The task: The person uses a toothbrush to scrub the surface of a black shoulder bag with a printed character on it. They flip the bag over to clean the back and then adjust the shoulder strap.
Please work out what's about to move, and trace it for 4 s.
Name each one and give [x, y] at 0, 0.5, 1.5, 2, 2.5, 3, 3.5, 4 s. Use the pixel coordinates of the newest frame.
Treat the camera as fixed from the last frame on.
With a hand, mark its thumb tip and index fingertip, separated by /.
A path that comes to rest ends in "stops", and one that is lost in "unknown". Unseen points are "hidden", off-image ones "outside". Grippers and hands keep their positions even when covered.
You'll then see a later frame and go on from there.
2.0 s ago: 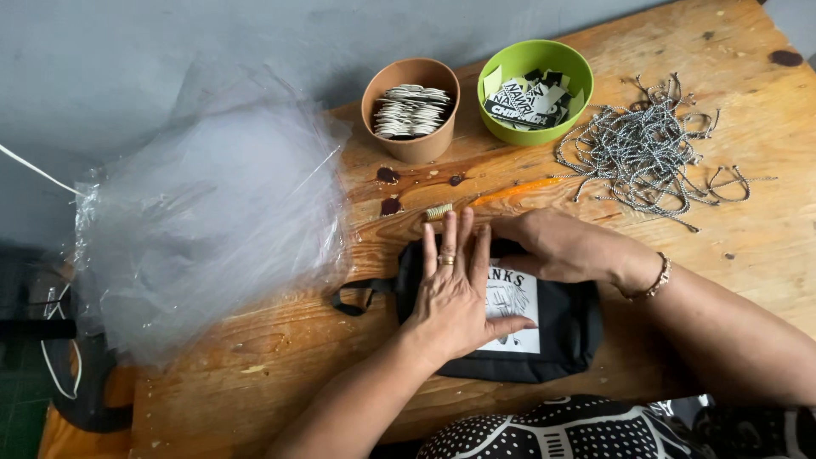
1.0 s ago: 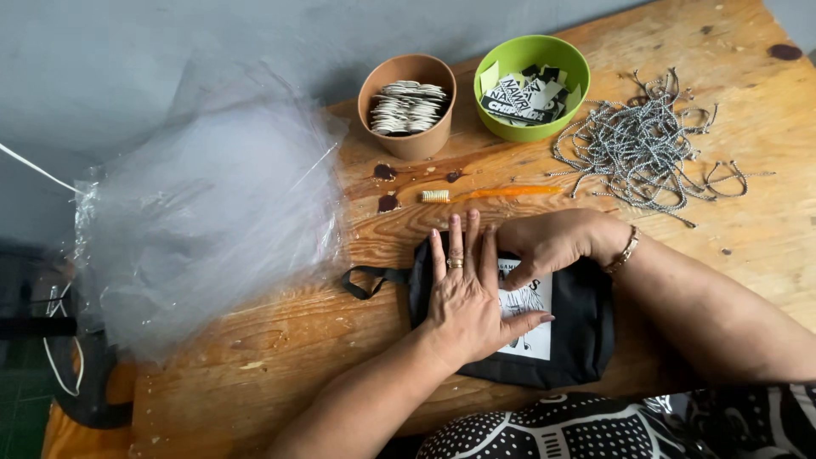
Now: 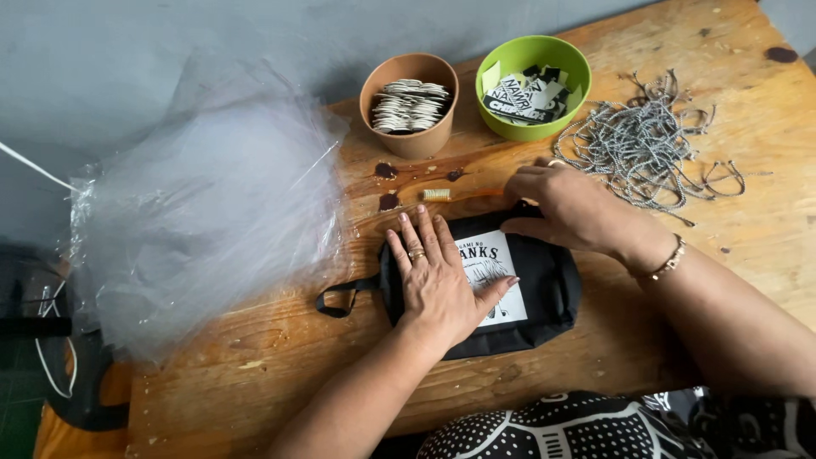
black bag with printed character: [479, 283] [479, 286] [477, 276] [480, 277] [491, 274] stops
left hand: [517, 282]/[437, 218] [515, 283]/[438, 217] [510, 291]/[485, 220] [519, 304]/[461, 218] [512, 307]/[474, 230] [524, 319]/[467, 226] [511, 323]/[460, 222] [525, 328]/[484, 227]
right hand: [502, 232]/[507, 210] [480, 221]/[502, 218] [440, 289]/[463, 209] [508, 274]/[538, 189] [497, 289]/[511, 207] [491, 288]/[511, 212] [482, 296]/[498, 215] [494, 202]/[503, 200]

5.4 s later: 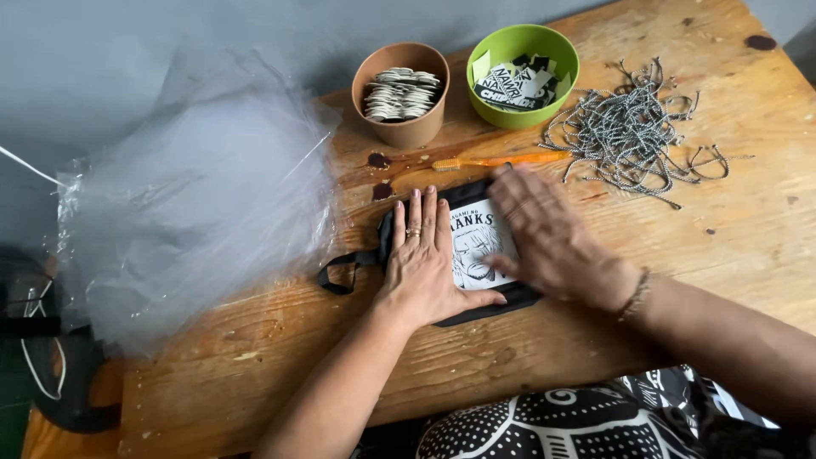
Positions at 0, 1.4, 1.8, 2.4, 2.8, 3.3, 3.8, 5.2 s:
black bag with printed character: [472, 251] [465, 259] [462, 241] [468, 240] [479, 239] [477, 241] [471, 243] [470, 278]
left hand: [504, 306]/[443, 204] [437, 241]/[420, 231] [443, 299]/[439, 282] [456, 251]/[432, 208] [464, 263]/[435, 212] [465, 257]/[433, 210] [471, 257]/[430, 214] [472, 263]/[460, 217]
right hand: [477, 264]/[490, 181] [510, 221]/[506, 190] [538, 285]/[526, 266] [474, 264]/[485, 201] [425, 303]/[434, 222] [453, 305]/[462, 221] [532, 297]/[510, 250] [469, 288]/[478, 213]

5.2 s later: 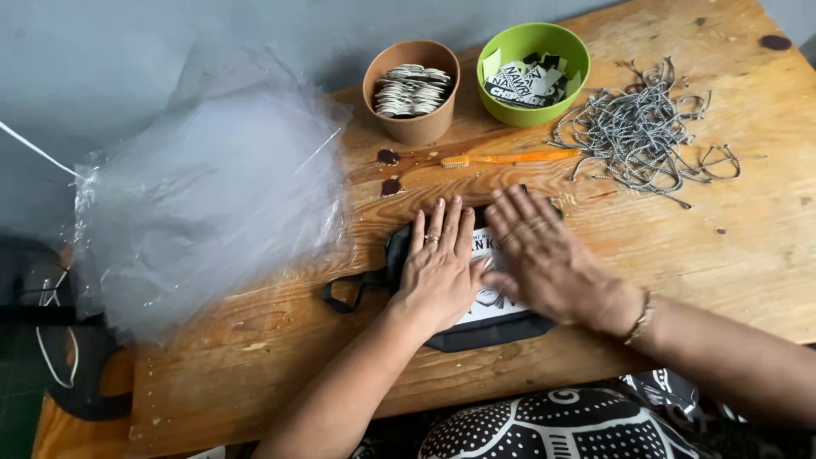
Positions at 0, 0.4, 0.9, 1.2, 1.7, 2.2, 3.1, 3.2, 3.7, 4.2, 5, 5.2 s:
black bag with printed character: [478, 274] [485, 271] [473, 273] [469, 265] [470, 270] [469, 277] [465, 287] [465, 287] [473, 293] [476, 301] [480, 307] [480, 307]
left hand: [480, 260]/[469, 214] [487, 265]/[467, 214] [482, 254]/[469, 205] [491, 199]/[489, 190] [481, 189]/[477, 194] [489, 199]/[485, 199] [487, 217]/[483, 224] [485, 218]/[483, 221] [466, 227]/[473, 206] [466, 237]/[469, 235] [484, 218]/[482, 230] [491, 231]/[497, 221]
right hand: [476, 284]/[487, 210] [458, 305]/[475, 225] [511, 223]/[512, 180] [502, 211]/[499, 159] [498, 223]/[503, 189] [491, 232]/[494, 199] [502, 241]/[506, 209] [501, 242]/[506, 209] [504, 235]/[505, 204] [502, 241]/[502, 209] stops

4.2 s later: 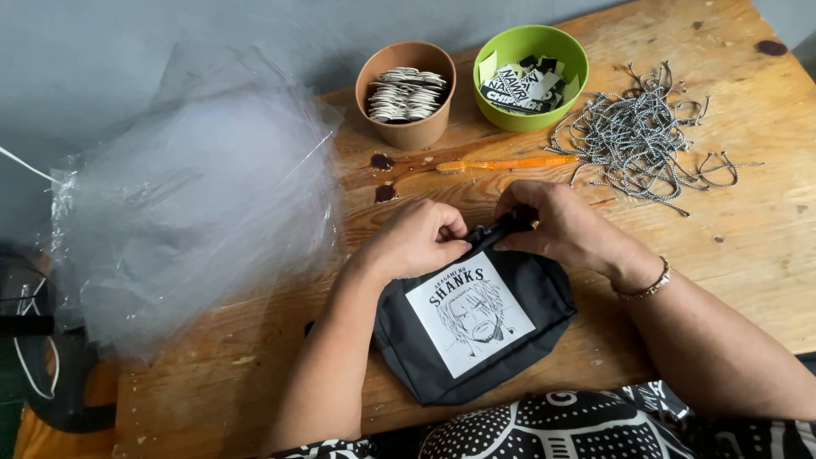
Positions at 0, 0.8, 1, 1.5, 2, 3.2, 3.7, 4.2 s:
black bag with printed character: [473, 312] [477, 317] [477, 317] [478, 313] [477, 316] [475, 298] [475, 296] [462, 293]
left hand: [464, 247]/[466, 245] [481, 227]/[478, 238] [488, 240]/[494, 229] [485, 230]/[484, 225] [483, 234]/[479, 222] [466, 234]/[452, 229] [461, 233]/[449, 223] [497, 230]/[482, 182]
right hand: [499, 250]/[498, 217] [494, 250]/[495, 213] [495, 251]/[494, 215] [496, 244]/[499, 207] [491, 242]/[495, 215] [496, 220]/[507, 200] [496, 225]/[507, 198] [500, 214]/[504, 201]

